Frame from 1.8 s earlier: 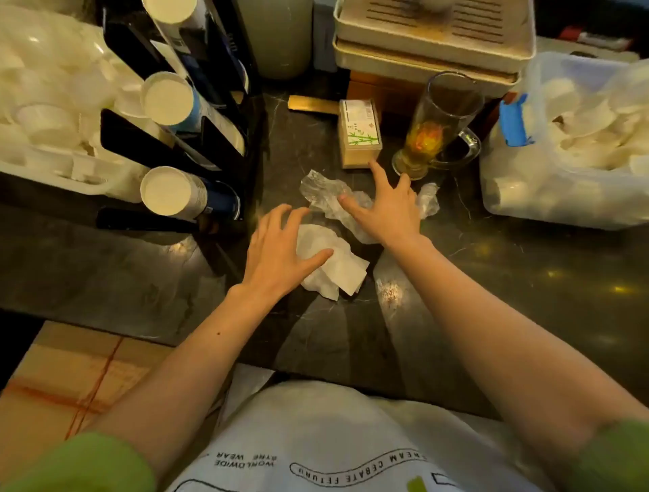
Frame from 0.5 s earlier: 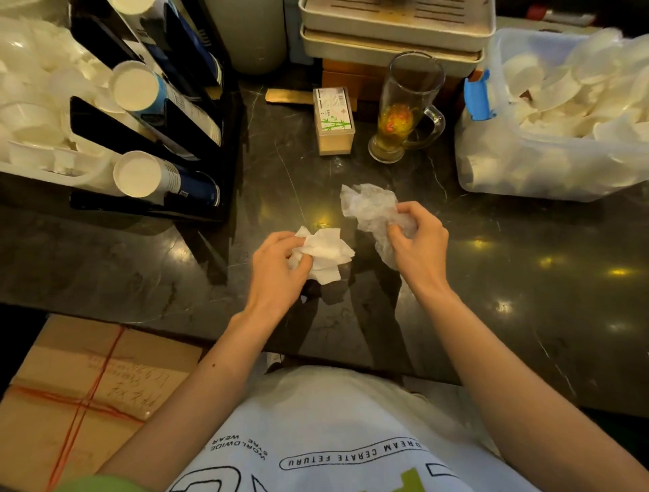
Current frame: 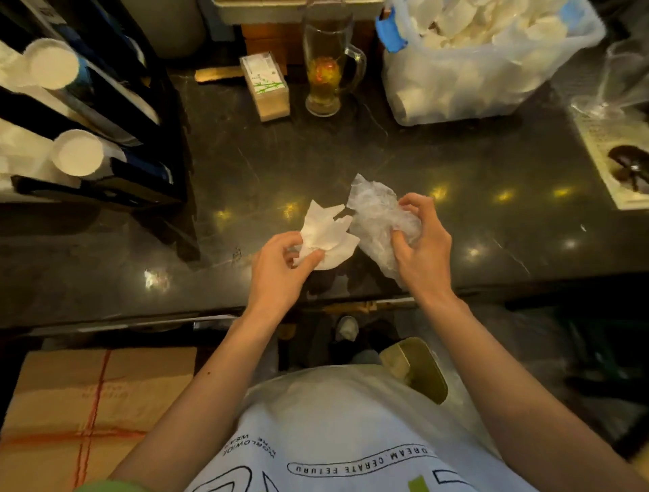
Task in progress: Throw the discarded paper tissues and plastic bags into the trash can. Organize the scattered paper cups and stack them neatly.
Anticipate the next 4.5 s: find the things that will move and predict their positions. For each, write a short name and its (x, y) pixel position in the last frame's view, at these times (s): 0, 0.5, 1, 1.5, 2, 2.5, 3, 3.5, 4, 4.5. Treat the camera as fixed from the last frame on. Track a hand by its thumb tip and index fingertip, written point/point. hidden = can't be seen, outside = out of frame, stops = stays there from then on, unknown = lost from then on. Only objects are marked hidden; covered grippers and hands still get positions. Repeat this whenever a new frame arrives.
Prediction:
white paper tissue: (327, 235) (381, 347) (451, 428) (452, 414) (414, 380) (407, 367) stops
crumpled clear plastic bag: (379, 221) (425, 359) (517, 460) (487, 429) (428, 395) (417, 379) (411, 378) (411, 390) stops
left hand: (321, 249)/(307, 234) (374, 359)/(374, 329) (440, 428)/(438, 402) (445, 415)/(439, 398) (405, 382)/(404, 373) (403, 366)/(399, 355) (400, 370)/(399, 363) (423, 385)/(422, 375) (505, 424)/(506, 403) outside
right hand: (398, 229)/(398, 205) (417, 386)/(435, 357) outside/(522, 473) (491, 454)/(487, 437) (429, 410)/(432, 400) (412, 388)/(419, 383) (414, 387)/(419, 380) (436, 398)/(441, 391) (536, 452)/(549, 443) outside

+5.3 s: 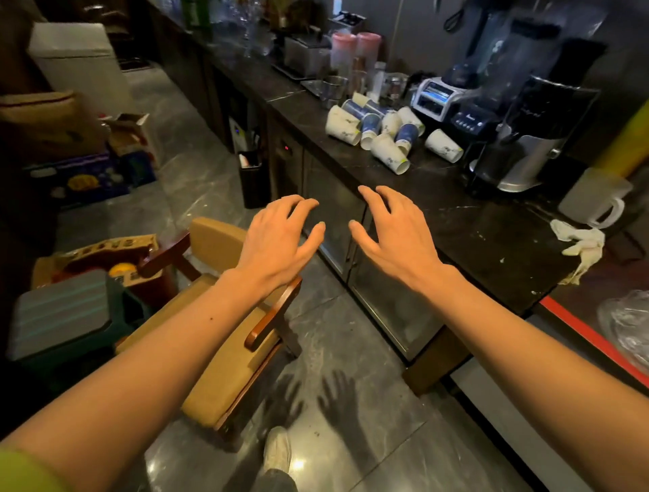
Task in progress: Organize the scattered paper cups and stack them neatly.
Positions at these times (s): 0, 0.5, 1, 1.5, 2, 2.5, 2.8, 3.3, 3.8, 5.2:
stack of white paper cups: (390, 154) (390, 154) (390, 154) (390, 154) (385, 150) (381, 129) (384, 131) (385, 125) (386, 123) (364, 120)
white paper cup: (444, 145) (444, 145) (444, 145) (444, 145) (444, 145) (444, 145) (444, 145) (438, 142) (430, 119) (375, 125)
left hand: (321, 221)/(313, 201) (357, 148)/(353, 137) (393, 132)/(384, 127) (387, 141)/(369, 152) (387, 140)/(375, 150) (384, 133)/(377, 121) (385, 137)/(381, 124) (388, 128)/(382, 118) (387, 125)/(387, 117) (366, 119)/(375, 109)
right hand: (356, 220)/(368, 186) (386, 153)/(401, 133) (409, 134)/(418, 122) (403, 144)/(408, 146) (393, 149)/(395, 151) (388, 141)/(390, 136) (407, 136)/(407, 130) (431, 146)/(445, 134) (426, 113)/(442, 108) (378, 121)/(385, 118)

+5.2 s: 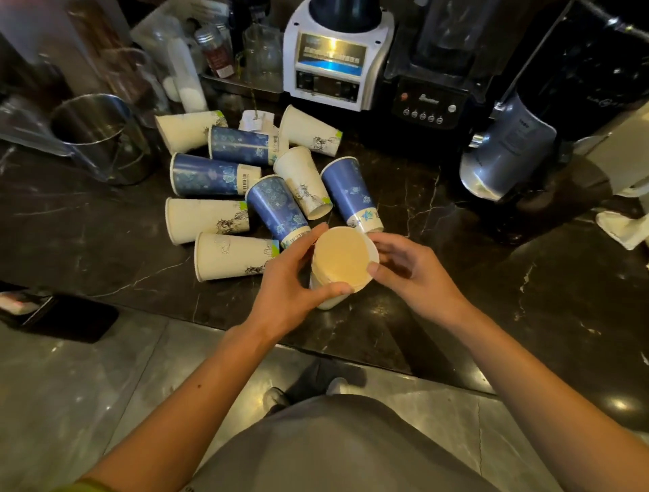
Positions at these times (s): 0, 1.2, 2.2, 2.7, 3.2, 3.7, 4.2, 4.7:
stack of white paper cups: (333, 282) (292, 286) (294, 296) (296, 284) (290, 281) (253, 267) (220, 265) (183, 250)
white paper cup: (343, 260) (293, 272) (297, 271) (299, 271) (295, 269) (250, 253) hidden hidden
white paper cup: (235, 256) (222, 256) (294, 255) (299, 271) (296, 269) (250, 253) hidden hidden
white paper cup: (207, 219) (207, 219) (207, 219) (207, 219) (198, 228) (252, 152) (222, 213) (182, 225)
left hand: (347, 291)/(323, 229) (301, 304)/(265, 251) (301, 301)/(260, 229) (307, 304)/(274, 246) (308, 296)/(262, 245) (266, 278)/(219, 232) (225, 268)/(189, 225) (185, 253)/(160, 200)
right hand: (364, 268)/(360, 238) (236, 263)/(217, 232) (310, 293)/(303, 230) (278, 212)/(270, 175) (213, 243)/(193, 205) (261, 199)/(258, 130) (238, 255)/(220, 195) (212, 235)/(209, 192)

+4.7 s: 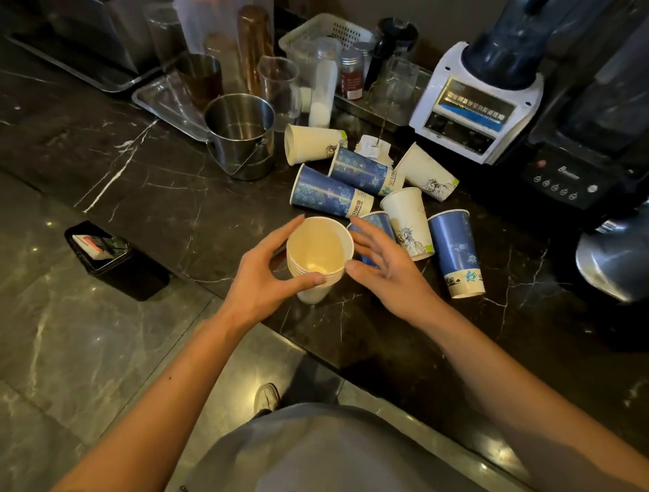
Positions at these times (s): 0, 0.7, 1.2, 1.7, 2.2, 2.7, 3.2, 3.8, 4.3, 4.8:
stack of white paper cups: (317, 274) (304, 243) (305, 239) (303, 244) (306, 234) (308, 233) (308, 232) (306, 233) (307, 235) (269, 213)
white paper cup: (320, 249) (296, 213) (307, 213) hidden hidden hidden hidden hidden hidden hidden
white paper cup: (409, 222) (408, 223) (412, 157) (316, 191) (309, 214) (311, 214) (309, 213) hidden hidden hidden
white paper cup: (427, 172) (427, 172) (427, 172) (427, 172) (427, 172) (417, 166) (404, 119) (309, 208) (310, 213) (265, 189)
left hand: (324, 281)/(304, 219) (303, 246)/(289, 186) (308, 244)/(286, 186) (308, 246)/(291, 189) (312, 247)/(301, 188) (315, 245)/(298, 188) (314, 245)/(298, 188) (313, 245)/(285, 166) (315, 239)/(299, 188) (273, 214)/(245, 168)
right hand: (346, 267)/(351, 222) (393, 215)/(421, 195) (401, 169)/(450, 118) (312, 229)/(340, 159) (346, 222)/(354, 177) (415, 191)/(436, 158) (391, 160)/(415, 119) (327, 237)/(332, 181) (351, 189)/(357, 153) (306, 146)/(308, 113)

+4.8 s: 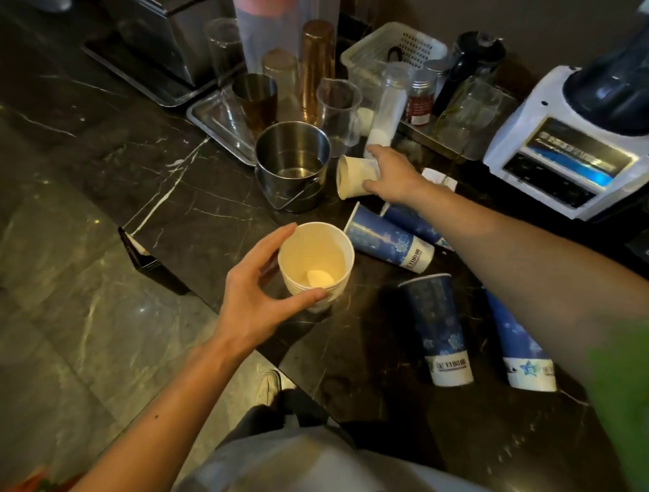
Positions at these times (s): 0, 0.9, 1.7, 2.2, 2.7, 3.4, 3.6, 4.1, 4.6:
stack of white paper cups: (315, 274) (319, 272) (317, 278) (267, 242) (265, 234) stops
white paper cup: (358, 177) (392, 160) (318, 255) (263, 215) stops
blue paper cup: (438, 329) (438, 329) (438, 329) (438, 329) (438, 329) (446, 333) (444, 333) (421, 300) (403, 288)
blue paper cup: (520, 343) (520, 343) (520, 343) (520, 343) (520, 343) (525, 333) (520, 334) (535, 317) (450, 317)
left hand: (322, 292)/(296, 226) (324, 292)/(302, 224) (313, 290)/(296, 222) (263, 247)/(245, 190) (298, 250)/(291, 207) (470, 329)/(410, 303) (456, 331)/(419, 313) (420, 332)/(392, 262) (404, 327)/(391, 255)
right hand: (363, 184)/(369, 146) (381, 212)/(416, 130) (326, 284)/(339, 229) (277, 238)/(290, 194) (369, 243)/(384, 208) (520, 343)/(565, 322) (510, 348)/(550, 326) (495, 338)/(544, 302) (453, 308)/(457, 281)

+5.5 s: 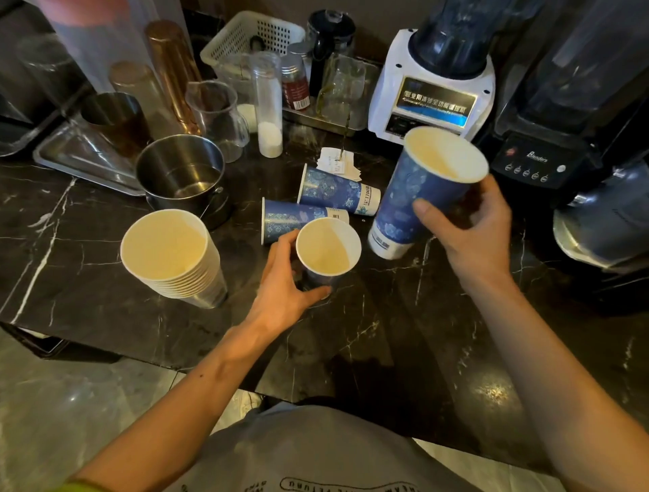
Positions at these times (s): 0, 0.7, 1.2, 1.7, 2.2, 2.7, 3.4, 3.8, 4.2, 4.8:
blue paper cup: (328, 256) (319, 276) (285, 278) (279, 279) (292, 277) (290, 278) (291, 274) (293, 276) (293, 278) (294, 287)
blue paper cup: (424, 193) (321, 259) (286, 261) (280, 262) (295, 264) hidden hidden hidden hidden hidden
blue paper cup: (299, 219) (299, 219) (293, 214) (333, 213) (329, 212) (300, 252) (300, 256) (301, 256) (301, 255) hidden
blue paper cup: (339, 192) (339, 192) (339, 192) (339, 192) (339, 192) (339, 192) (325, 197) (332, 198) (373, 163) (304, 255)
left hand: (333, 290)/(307, 233) (336, 298)/(294, 222) (307, 297)/(262, 234) (303, 295)/(256, 234) (316, 298)/(275, 228) (310, 290)/(266, 222) (306, 292)/(273, 230) (309, 290)/(273, 227) (310, 292)/(271, 226) (306, 278)/(268, 216)
right hand: (417, 205)/(462, 165) (335, 291)/(334, 236) (300, 237)/(298, 188) (323, 227)/(347, 184) (323, 259)/(349, 182) (333, 283)/(317, 225) (342, 214)/(345, 181) (335, 221)/(351, 177) (346, 233)/(373, 175) (319, 264)/(321, 213)

